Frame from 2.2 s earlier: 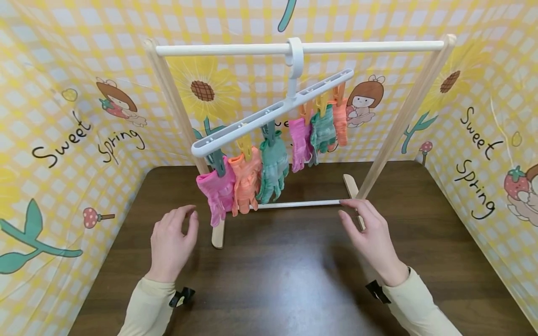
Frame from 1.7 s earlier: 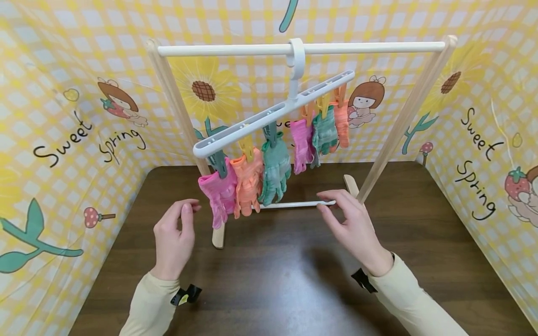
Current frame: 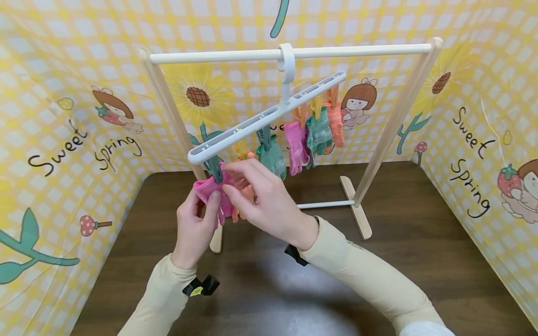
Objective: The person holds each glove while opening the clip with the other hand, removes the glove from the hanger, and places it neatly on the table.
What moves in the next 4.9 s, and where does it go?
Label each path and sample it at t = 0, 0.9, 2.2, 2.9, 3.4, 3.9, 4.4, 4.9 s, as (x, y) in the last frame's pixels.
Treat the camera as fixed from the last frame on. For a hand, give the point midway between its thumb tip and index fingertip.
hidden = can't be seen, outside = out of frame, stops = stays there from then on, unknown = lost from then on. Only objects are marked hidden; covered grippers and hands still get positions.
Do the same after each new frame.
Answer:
pink knit glove: (215, 194) (217, 201) (221, 206) (222, 206) (224, 208) (223, 211) stops
left hand: (211, 191) (205, 193) (204, 197) (205, 199) (206, 201) stops
right hand: (217, 182) (209, 169) (201, 160) stops

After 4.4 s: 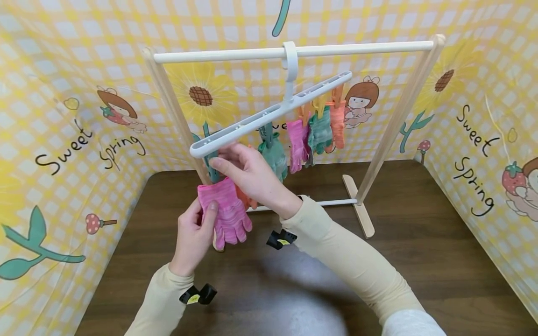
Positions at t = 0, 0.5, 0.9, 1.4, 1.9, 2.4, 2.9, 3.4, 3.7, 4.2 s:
pink knit glove: (225, 212) (225, 212) (225, 212) (221, 214) (208, 217) (198, 216) (190, 214) (185, 209) (181, 205) (174, 197)
teal clip: (214, 168) (214, 168) (212, 165) (199, 147) stops
left hand: (211, 203) (210, 203) (210, 203) (206, 206) (193, 210) (183, 210) (177, 210) (174, 207) (172, 205) (162, 199)
right hand: (204, 156) (204, 157) (208, 160) (232, 168) (276, 180) (301, 191) (313, 197) (320, 202) (325, 205) (328, 208)

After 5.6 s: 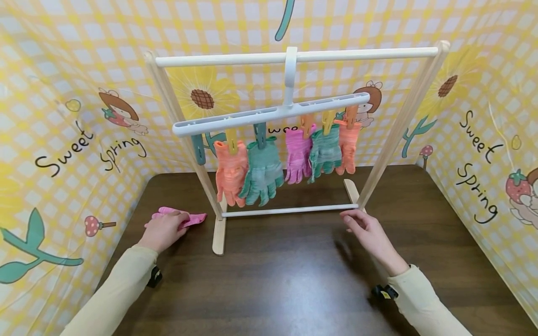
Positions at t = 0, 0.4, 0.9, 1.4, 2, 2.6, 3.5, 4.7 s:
pink knit glove: (183, 218) (184, 222) (185, 222) (188, 222) (167, 226) stops
left hand: (181, 224) (186, 229) (185, 225) (185, 222) (192, 215) (202, 212) (214, 198) (226, 177)
right hand: (332, 216) (333, 216) (332, 220) (333, 225) (332, 227) (330, 227) (327, 220) (324, 221)

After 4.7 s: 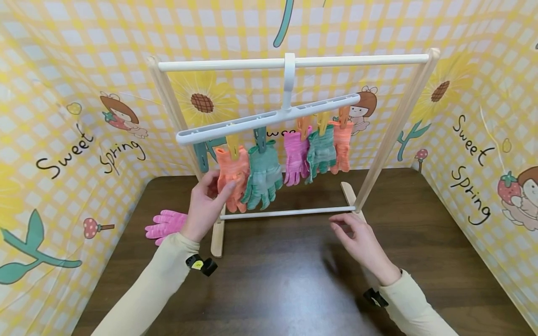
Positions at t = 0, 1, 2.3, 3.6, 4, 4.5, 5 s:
orange knit glove: (233, 176) (235, 179) (238, 184) (236, 190) stops
right hand: (321, 222) (298, 214) (238, 170) (227, 146) (224, 142) stops

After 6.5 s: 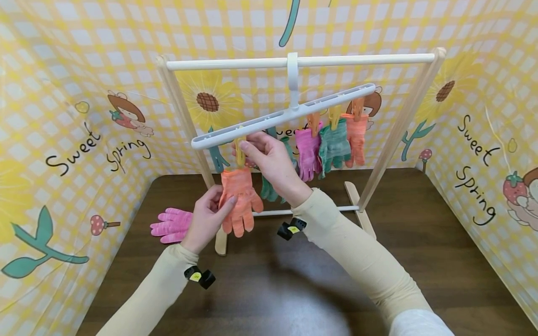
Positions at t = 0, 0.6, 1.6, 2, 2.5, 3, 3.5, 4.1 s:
orange knit glove: (240, 201) (237, 205) (239, 208) (234, 211) (233, 210) (239, 210) (256, 214) (272, 231)
left hand: (227, 196) (225, 201) (225, 204) (221, 206) (222, 207) (229, 209) (243, 218) (256, 233)
right hand: (232, 141) (233, 140) (241, 147) (263, 157) (287, 179) (305, 197) (313, 207) (315, 214)

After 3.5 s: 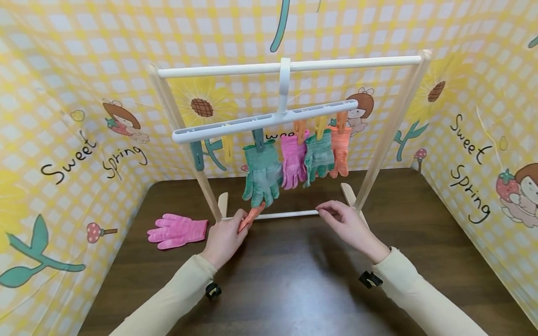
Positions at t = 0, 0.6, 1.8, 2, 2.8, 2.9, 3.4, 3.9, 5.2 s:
orange knit glove: (250, 217) (267, 233) (265, 238) (265, 238) (261, 241) stops
left hand: (239, 222) (252, 236) (257, 243) (257, 244) (255, 233) (253, 230) (239, 214) (231, 193) (252, 175)
right hand: (308, 209) (311, 216) (324, 220) (326, 223) (325, 227) (325, 227) (325, 228) (323, 228) (315, 224)

